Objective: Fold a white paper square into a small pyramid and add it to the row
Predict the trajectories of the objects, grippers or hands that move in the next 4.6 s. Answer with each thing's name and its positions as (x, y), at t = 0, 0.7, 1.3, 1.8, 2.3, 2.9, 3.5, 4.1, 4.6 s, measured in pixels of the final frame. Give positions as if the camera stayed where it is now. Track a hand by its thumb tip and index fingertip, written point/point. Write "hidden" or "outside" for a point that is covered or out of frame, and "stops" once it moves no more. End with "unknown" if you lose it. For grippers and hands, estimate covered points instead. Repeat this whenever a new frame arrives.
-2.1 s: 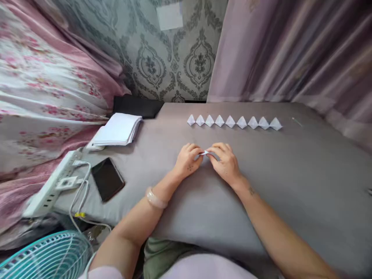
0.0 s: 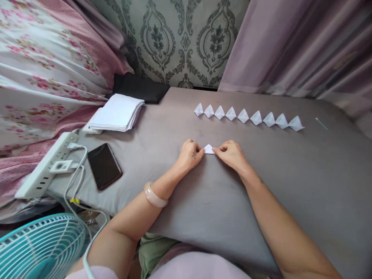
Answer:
left hand: (202, 150)/(200, 153) (203, 150)/(200, 152) (203, 150)/(200, 151) (203, 151)/(211, 149) (202, 150)/(210, 147) (193, 140)/(194, 137) (196, 144)/(200, 142) (201, 149)/(206, 150) (206, 151)/(205, 150)
right hand: (214, 148)/(217, 154) (217, 150)/(222, 158) (217, 151)/(220, 157) (218, 151)/(219, 151) (213, 150)/(210, 147) (201, 150)/(210, 147) (209, 151)/(209, 146) (207, 153)/(208, 147) (210, 155)/(209, 150)

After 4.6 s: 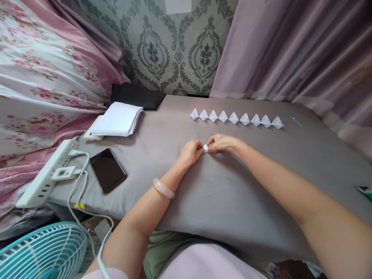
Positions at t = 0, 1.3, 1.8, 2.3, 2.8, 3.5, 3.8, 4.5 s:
small white folded paper: (206, 148) (208, 148) (212, 150) (207, 140) (204, 143) (213, 145) (214, 151) (213, 152)
left hand: (204, 150)/(203, 150) (212, 146)/(207, 149) (213, 148)/(210, 152) (207, 142)/(205, 142) (205, 143)/(203, 143) (213, 145)/(211, 143) (215, 148)/(211, 156) (215, 152)/(211, 152)
right hand: (208, 153)/(207, 149) (211, 147)/(212, 145) (212, 145)/(211, 151) (217, 144)/(211, 138) (211, 150)/(206, 141) (214, 147)/(208, 147) (217, 151)/(211, 155) (215, 150)/(214, 153)

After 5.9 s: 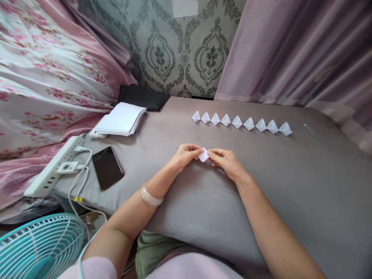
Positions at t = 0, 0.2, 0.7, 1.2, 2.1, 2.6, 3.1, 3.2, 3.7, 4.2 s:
left hand: (205, 151)/(204, 152) (207, 151)/(205, 153) (206, 152)/(206, 152) (204, 153)/(205, 151) (202, 154)/(205, 153) (204, 154)/(204, 156) (198, 159)/(204, 161) (195, 160)/(205, 160) (202, 152)/(201, 154) (202, 153)/(200, 153)
right hand: (207, 153)/(205, 153) (206, 154)/(206, 155) (203, 156)/(204, 154) (205, 157)/(205, 152) (206, 155)/(206, 153) (207, 154)/(205, 156) (210, 159)/(204, 157) (211, 161)/(204, 158) (213, 164)/(205, 159) (209, 151)/(210, 152)

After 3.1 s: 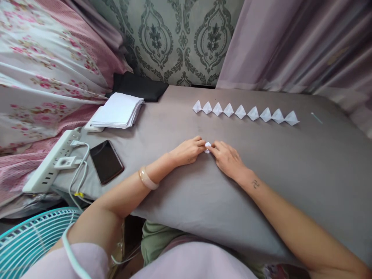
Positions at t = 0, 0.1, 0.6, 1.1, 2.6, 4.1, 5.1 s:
left hand: (201, 152)/(207, 153) (198, 153)/(208, 152) (205, 144)/(203, 146) (205, 145)/(203, 145) (208, 145)/(206, 147) (207, 145)/(203, 146) (206, 146)/(207, 144)
right hand: (213, 151)/(207, 149) (214, 153)/(207, 150) (216, 156)/(208, 151) (212, 143)/(213, 144) (214, 145)/(210, 144) (211, 145)/(211, 146) (210, 147)/(212, 144)

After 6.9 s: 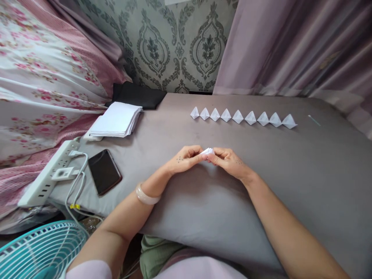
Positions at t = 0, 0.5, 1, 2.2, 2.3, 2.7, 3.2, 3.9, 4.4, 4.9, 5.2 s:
left hand: (209, 155)/(206, 161) (207, 152)/(207, 152) (203, 152)/(207, 149) (205, 150)/(204, 151) (203, 149)/(202, 150) (195, 149)/(200, 150) (197, 150)/(202, 149) stops
right hand: (208, 155)/(212, 164) (208, 151)/(209, 153) (208, 156)/(206, 148) (213, 150)/(212, 151) (214, 150)/(213, 150) (218, 152)/(217, 149) (218, 151)/(210, 148) (212, 156)/(210, 158) (213, 156)/(209, 154) (211, 154)/(209, 157) (211, 153)/(206, 155)

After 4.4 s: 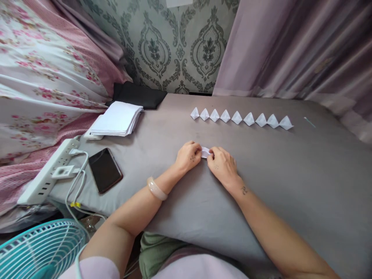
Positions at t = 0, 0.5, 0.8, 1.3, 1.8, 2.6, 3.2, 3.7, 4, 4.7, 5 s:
small white folded paper: (205, 153) (205, 153) (205, 152) (203, 153) (202, 152) (202, 152) (202, 154) (197, 146) (195, 145) (193, 147) (192, 148)
left hand: (198, 152)/(202, 152) (199, 153)/(204, 152) (197, 152)/(203, 151) (198, 151)/(201, 154) (198, 151)/(201, 154) (197, 151)/(204, 150) (197, 152)/(204, 152) (197, 142)/(196, 136) (193, 140)/(195, 138) (194, 141)/(194, 142) (193, 142)/(193, 144)
right hand: (213, 155)/(209, 154) (211, 153)/(208, 156) (211, 152)/(206, 154) (207, 153)/(203, 152) (207, 153)/(204, 153) (205, 156)/(204, 156) (204, 158)/(201, 159) (200, 153)/(199, 150) (199, 154)/(196, 150) (196, 159)/(193, 157) (195, 159)/(192, 156)

